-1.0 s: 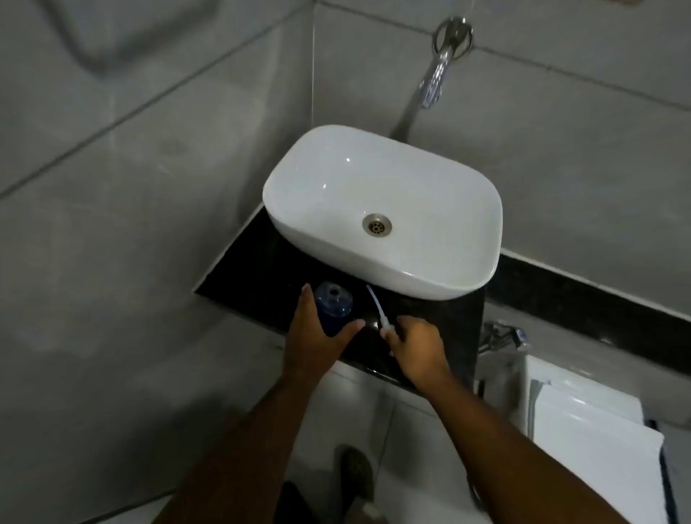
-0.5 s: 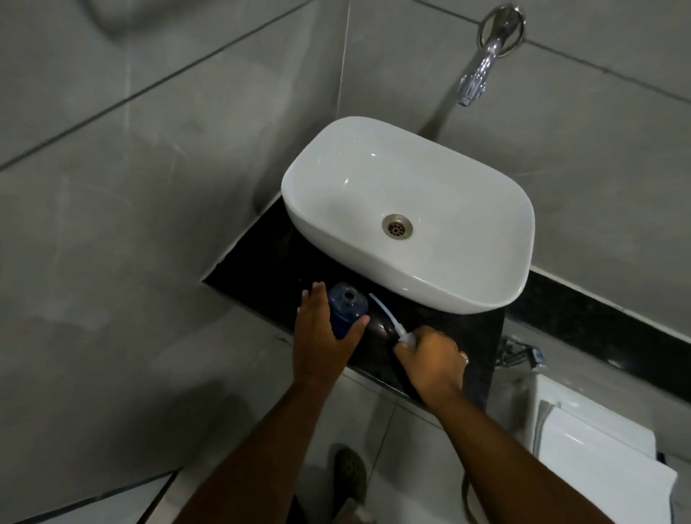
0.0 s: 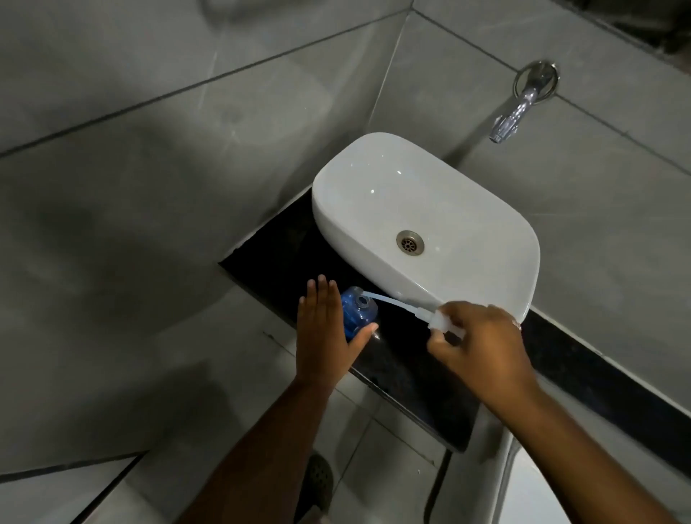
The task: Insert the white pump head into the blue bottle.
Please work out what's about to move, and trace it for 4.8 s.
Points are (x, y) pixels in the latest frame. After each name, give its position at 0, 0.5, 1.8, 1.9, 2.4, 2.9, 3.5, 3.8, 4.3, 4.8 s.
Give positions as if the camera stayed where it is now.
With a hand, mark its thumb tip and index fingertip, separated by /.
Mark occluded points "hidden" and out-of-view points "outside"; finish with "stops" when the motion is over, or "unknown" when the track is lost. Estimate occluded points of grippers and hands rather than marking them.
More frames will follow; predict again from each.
white pump head with tube: (439, 322) (414, 291) (367, 294) (367, 294) (369, 294) stops
left hand: (372, 325)/(330, 283) (373, 326)/(330, 282) (372, 323)/(331, 280) (370, 325)/(333, 284) (384, 325)/(339, 281) (378, 323)/(341, 285) (380, 327)/(351, 293) (376, 325)/(345, 288) (375, 318)/(334, 265) (375, 324)/(343, 277)
right hand: (435, 334)/(438, 322) (419, 296)/(421, 284) (362, 309)/(356, 285) (358, 297)/(370, 295) (369, 309)/(364, 299) (357, 299)/(373, 293) (367, 310)/(364, 291) (359, 305)/(370, 295) (361, 306)/(362, 288) (367, 308)/(368, 293)

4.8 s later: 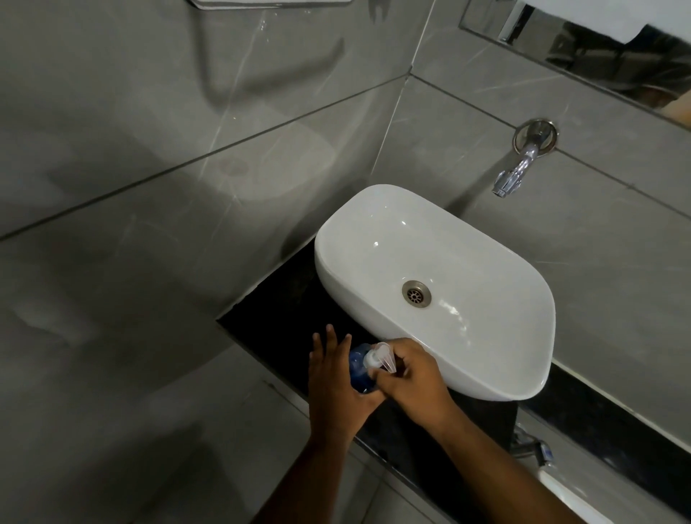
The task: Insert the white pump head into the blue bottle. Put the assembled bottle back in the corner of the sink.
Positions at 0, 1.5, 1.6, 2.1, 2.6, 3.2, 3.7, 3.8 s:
left hand: (383, 388)/(347, 335) (381, 386)/(352, 344) (381, 384)/(356, 343) (382, 381)/(353, 344) (396, 383)/(351, 343) (399, 380)/(358, 347) (403, 386)/(358, 345) (402, 390)/(354, 342)
right hand: (373, 373)/(374, 356) (368, 366)/(374, 360) (368, 369)/(367, 353) (366, 369)/(366, 356) (408, 370)/(371, 335) (387, 355)/(369, 336) (384, 357)/(367, 335) (387, 364)/(373, 330)

